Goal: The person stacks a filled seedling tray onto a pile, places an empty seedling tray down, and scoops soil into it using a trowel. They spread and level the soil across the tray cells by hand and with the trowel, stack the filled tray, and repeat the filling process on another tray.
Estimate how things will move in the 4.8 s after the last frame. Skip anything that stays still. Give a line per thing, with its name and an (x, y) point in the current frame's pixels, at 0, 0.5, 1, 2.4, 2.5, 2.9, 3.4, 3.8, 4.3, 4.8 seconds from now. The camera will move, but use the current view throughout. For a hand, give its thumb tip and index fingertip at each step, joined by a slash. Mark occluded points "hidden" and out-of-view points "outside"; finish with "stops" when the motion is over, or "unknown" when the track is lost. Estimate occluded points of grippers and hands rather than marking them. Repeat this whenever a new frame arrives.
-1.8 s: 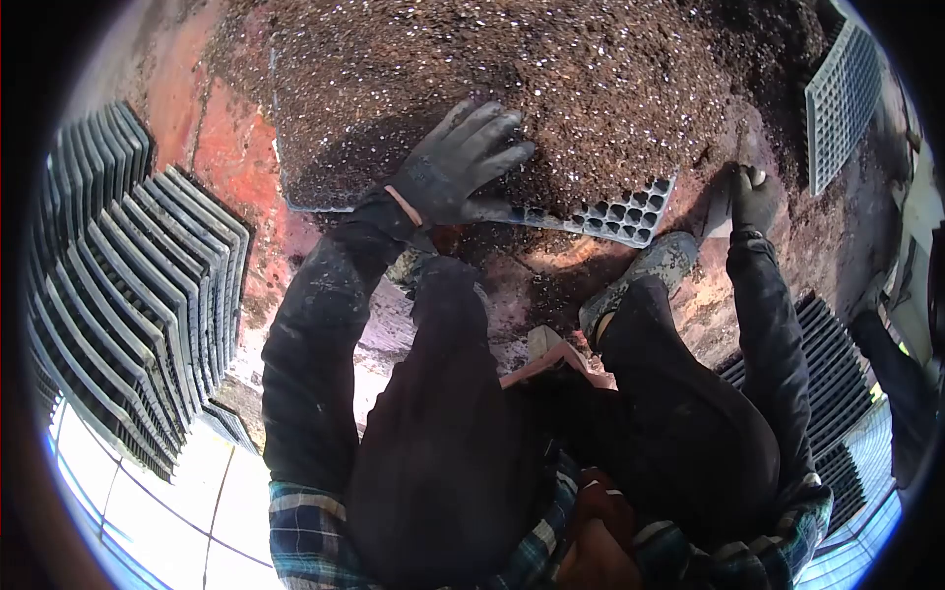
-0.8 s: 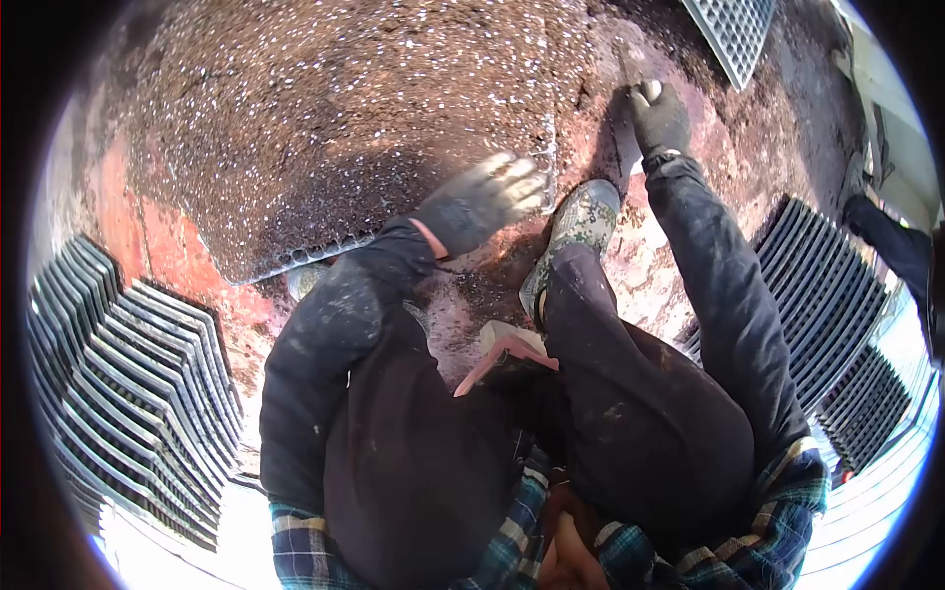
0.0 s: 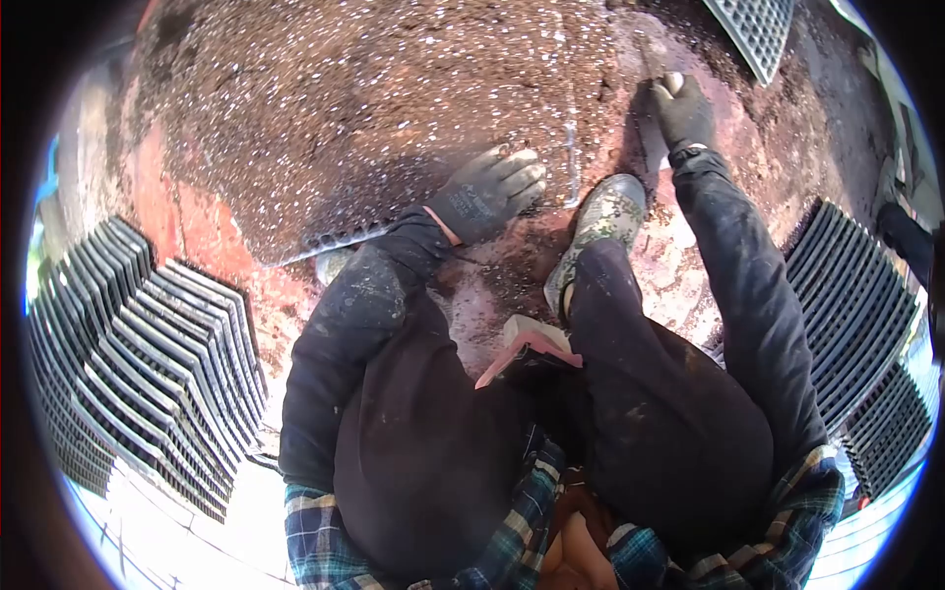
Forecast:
left hand: (519, 203)/(541, 185) (341, 249)/(319, 216) (419, 169)/(388, 114) (501, 219)/(519, 185) (508, 231)/(531, 204) (351, 248)/(362, 221) (470, 221)/(469, 159) (535, 199)/(567, 170) (487, 54)/(487, 15) (311, 176)/(274, 154)

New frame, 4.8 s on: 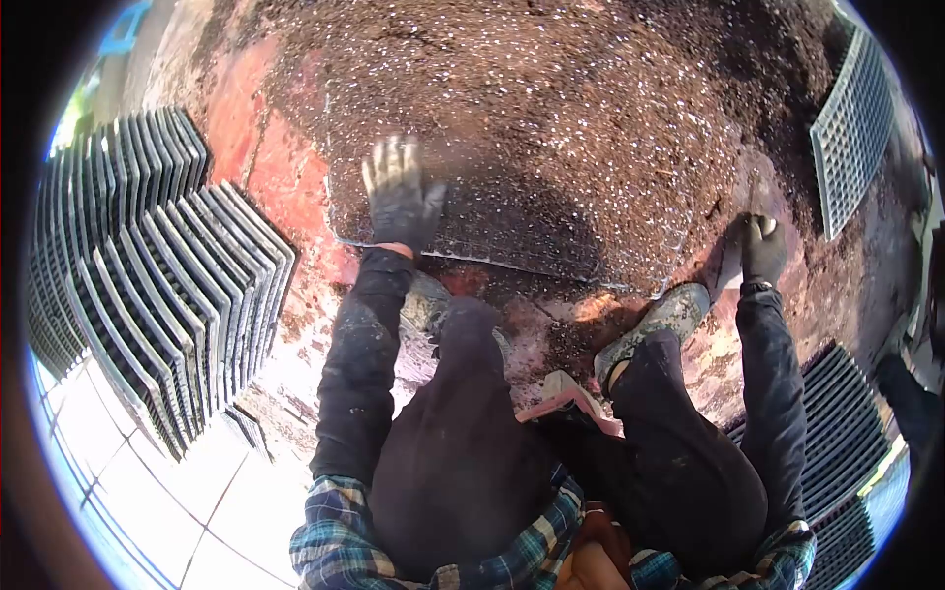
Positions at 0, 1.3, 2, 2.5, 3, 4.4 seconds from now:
flat metal trowel: (744, 236) (743, 179) (377, 276) (464, 179) (670, 147) (591, 198)
left hand: (442, 178)/(414, 137) (324, 234)/(322, 225) (379, 274)/(370, 253) (386, 267)/(372, 251) stops
right hand: (753, 218)/(763, 222) (775, 175)/(769, 187) (375, 261)/(389, 264) (463, 153)/(481, 157) (682, 135)/(687, 148) (609, 196)/(608, 197)

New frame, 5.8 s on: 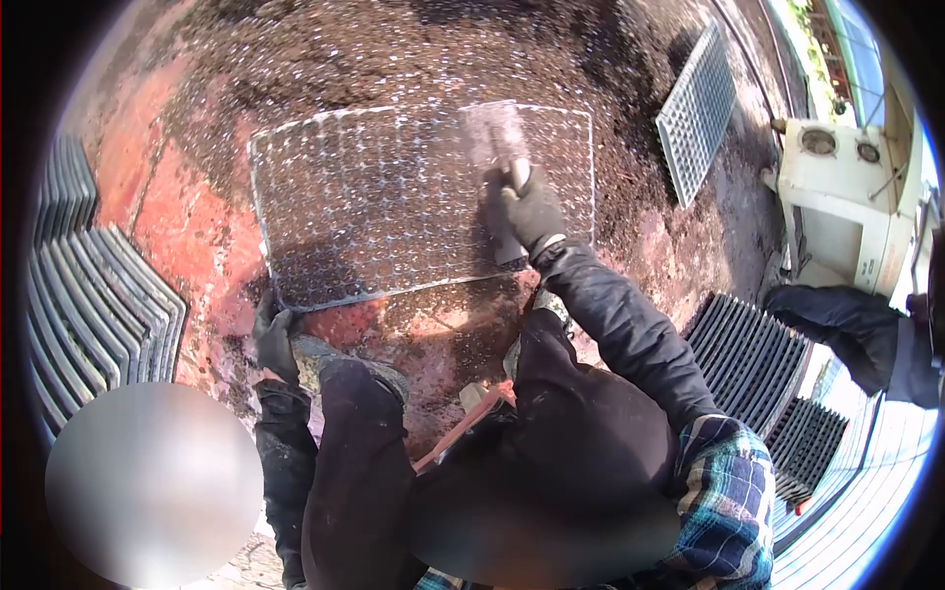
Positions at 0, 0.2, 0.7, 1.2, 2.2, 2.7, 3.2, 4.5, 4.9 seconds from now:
soil-filled seedling tray: (421, 201) (421, 201) (421, 201) (421, 201) (421, 201) (421, 201) (421, 201) (389, 231) (396, 231)
flat metal trowel: (502, 177) (395, 177) (265, 220) (390, 278) (303, 293) (308, 263) (480, 219) (620, 266) (620, 266)
left hand: (285, 312)/(272, 289) (284, 313)/(271, 288) (278, 318)/(267, 292) (267, 322)/(261, 293) (290, 322)/(271, 291) (292, 318)/(274, 295) (362, 300)/(329, 260) (224, 290)/(208, 272) (275, 192)/(259, 179)
right hand: (505, 190)/(526, 173) (405, 196)/(422, 168) (276, 232)/(269, 206) (403, 292)/(394, 269) (293, 326)/(297, 295) (302, 291)/(292, 258) (508, 226)/(503, 184) (555, 236)/(556, 223) (557, 237)/(557, 226)

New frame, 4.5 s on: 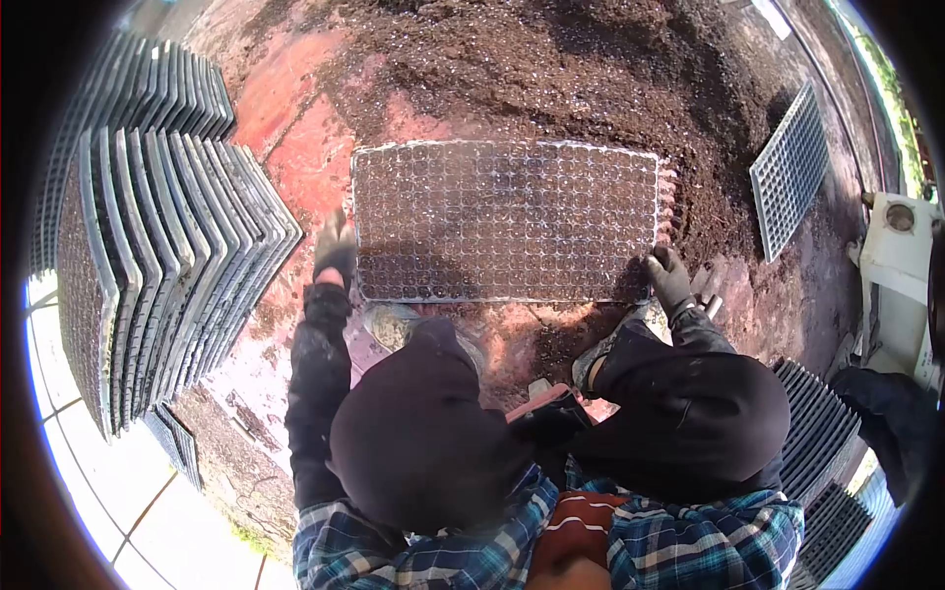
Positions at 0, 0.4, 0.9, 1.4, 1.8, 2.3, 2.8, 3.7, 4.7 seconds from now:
soil-filled seedling tray: (505, 221) (512, 221) (541, 210) (502, 216) (539, 218) (546, 222) (533, 221) (425, 117) (69, 316)
left hand: (346, 227)/(334, 210) (417, 159)/(404, 145) (533, 180)/(524, 144) (376, 293)/(356, 275) (371, 284)/(359, 267) (363, 284)/(356, 269) (361, 284)/(358, 270) (134, 284)/(137, 247) (82, 444)/(77, 430)
right hand: (648, 259)/(651, 249) (649, 259)/(651, 250) (625, 195)/(636, 174) (626, 164)/(639, 153) (663, 286)/(659, 267) (609, 324)/(598, 321) (648, 284)/(658, 285) (786, 203)/(777, 192) (55, 278)/(74, 261)

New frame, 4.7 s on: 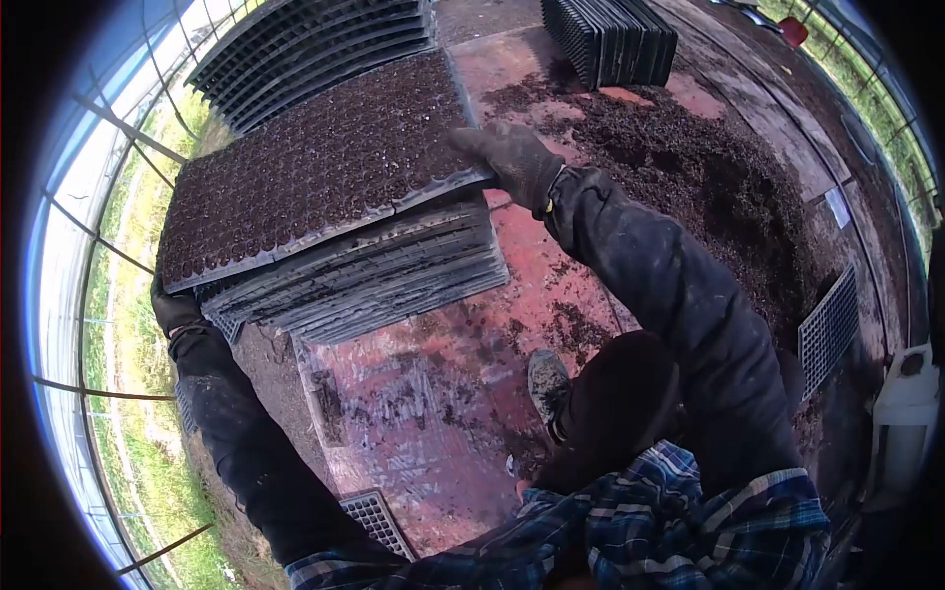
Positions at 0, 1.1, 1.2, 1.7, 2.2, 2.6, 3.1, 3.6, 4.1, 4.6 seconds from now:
soil-filled seedling tray: (317, 165) (321, 171) (328, 161) (327, 144) stops
flat metal trowel: (754, 426) (754, 426) (754, 426) (754, 426) (754, 426) (754, 426) (754, 426) (758, 421) (795, 381) (797, 321)
empty black seedling tray: (828, 332) (828, 332) (828, 332) (828, 332) (842, 338) (855, 345) (779, 261) (674, 246) (673, 271) (680, 270)
left hand: (160, 273)/(166, 257) (171, 273)/(169, 296) (187, 248)/(173, 261) (581, 239)/(582, 196) (773, 254)/(771, 231) (779, 285)/(767, 268) (744, 209)/(747, 212) (658, 208)/(661, 212) (659, 234)/(658, 240) (671, 232)/(671, 240)
right hand: (454, 131)/(455, 144) (451, 158)/(470, 171) (469, 168)/(477, 181) (812, 355)/(804, 358) (817, 363)/(812, 360) (826, 383)/(826, 381) (777, 370)/(775, 350) (753, 421)/(750, 430) (784, 370)/(792, 376) (782, 331)/(783, 319)

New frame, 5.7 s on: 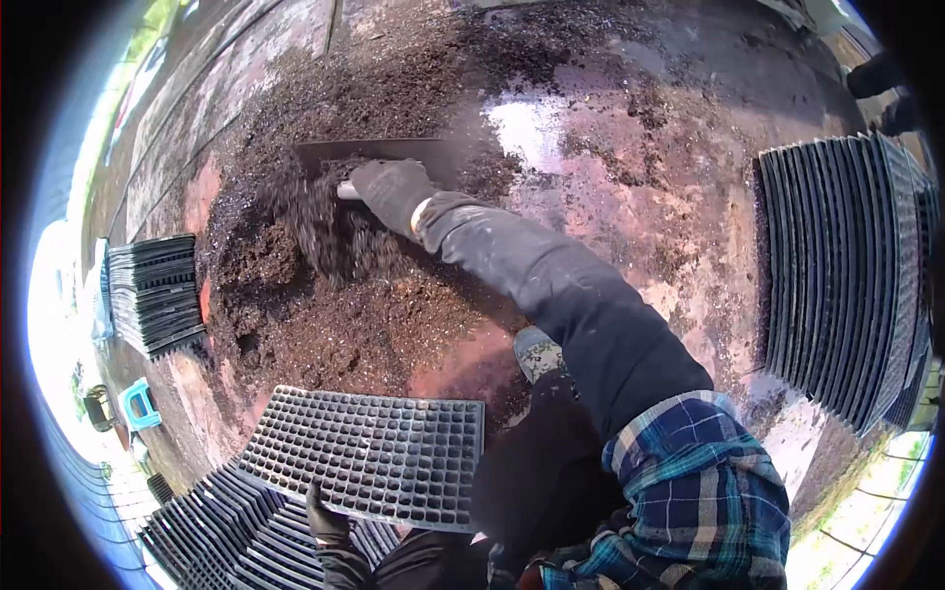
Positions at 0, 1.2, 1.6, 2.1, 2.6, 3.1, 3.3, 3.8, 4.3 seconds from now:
flat metal trowel: (372, 162) (460, 54) (411, 38) (444, 42) (372, 116) (262, 234) (306, 228) (370, 393) (361, 401)
empty black seedling tray: (363, 457) (359, 416) (351, 419) (337, 414) (335, 424) (339, 463) (343, 471) (335, 514) (297, 504)
left hand: (315, 486)/(325, 473) (310, 466)/(328, 460) (311, 476)/(327, 466) (315, 479)/(330, 470) (313, 479)/(327, 467) (316, 483)/(326, 468) (331, 490)/(338, 476) (323, 541)/(322, 525) (280, 536)/(275, 523)
right hand: (365, 199)/(365, 181) (444, 88)/(445, 65) (416, 54)/(404, 39) (444, 54)/(458, 41) (378, 144)/(374, 131) (310, 233)/(303, 219) (338, 216)/(341, 184) (395, 375)/(388, 366) (370, 384)/(366, 368)

